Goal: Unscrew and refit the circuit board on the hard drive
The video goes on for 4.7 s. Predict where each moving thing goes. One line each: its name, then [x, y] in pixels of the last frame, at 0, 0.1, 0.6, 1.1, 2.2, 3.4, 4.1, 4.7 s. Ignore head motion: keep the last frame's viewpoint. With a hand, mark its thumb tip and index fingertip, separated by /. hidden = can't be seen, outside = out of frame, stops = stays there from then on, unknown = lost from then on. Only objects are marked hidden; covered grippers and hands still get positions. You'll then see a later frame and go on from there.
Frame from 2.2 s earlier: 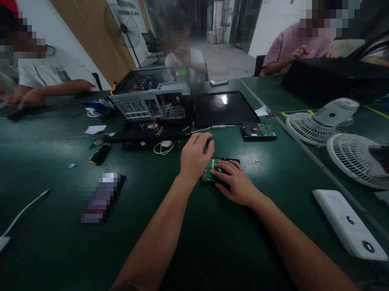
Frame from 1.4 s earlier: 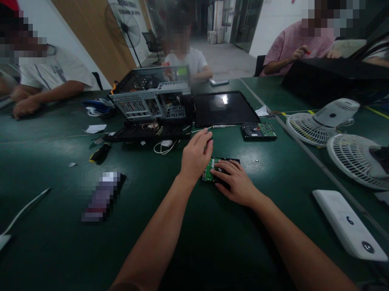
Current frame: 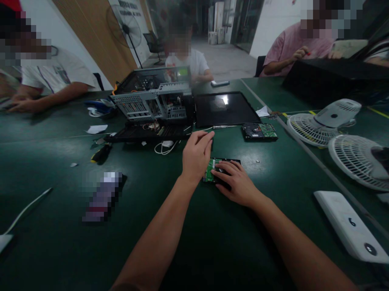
screwdriver with dark green handle: [210, 146] [210, 146] [209, 147] [204, 142] [208, 144] [208, 148] [210, 146] [210, 143]

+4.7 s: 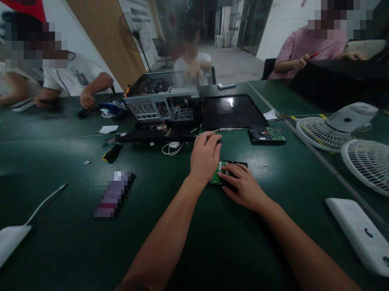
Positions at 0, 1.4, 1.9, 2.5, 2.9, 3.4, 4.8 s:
left hand: [218, 144]/[222, 137] [221, 144]/[225, 136] [225, 147]/[222, 141] [220, 143]/[224, 135] [224, 145]/[227, 137] stops
right hand: [225, 185]/[217, 175] [225, 186]/[217, 175] [225, 186]/[217, 175] [242, 171]/[239, 164] [274, 165]/[272, 164] [267, 163]/[266, 165] [229, 164]/[227, 165]

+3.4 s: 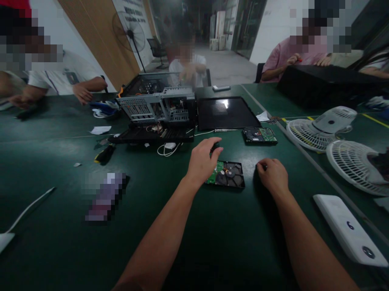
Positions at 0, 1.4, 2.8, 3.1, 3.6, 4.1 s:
screwdriver with dark green handle: [214, 150] [216, 148] [229, 154] [241, 157] [263, 152] [263, 151]
left hand: [220, 147]/[223, 139] [220, 147]/[223, 139] [233, 155]/[239, 144] [230, 158]/[229, 145] [219, 191]/[214, 161] [217, 188]/[215, 161]
right hand: [260, 163]/[259, 164] [224, 163]/[222, 165] [227, 166]/[229, 155] [238, 161]/[243, 151] [253, 154]/[277, 141] [254, 152]/[277, 143]

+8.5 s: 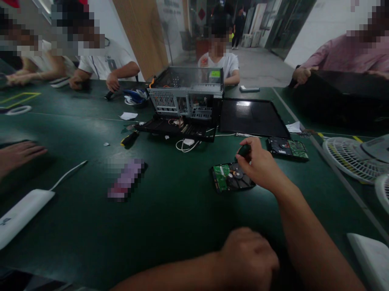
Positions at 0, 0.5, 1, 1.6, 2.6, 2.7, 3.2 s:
screwdriver with dark green handle: [243, 153] [242, 154] [241, 154] [241, 153] [235, 158] stops
right hand: [238, 156]/[241, 145] [238, 157]/[240, 147] [236, 157]/[239, 146] [237, 157]/[239, 145] [236, 149]/[230, 152] stops

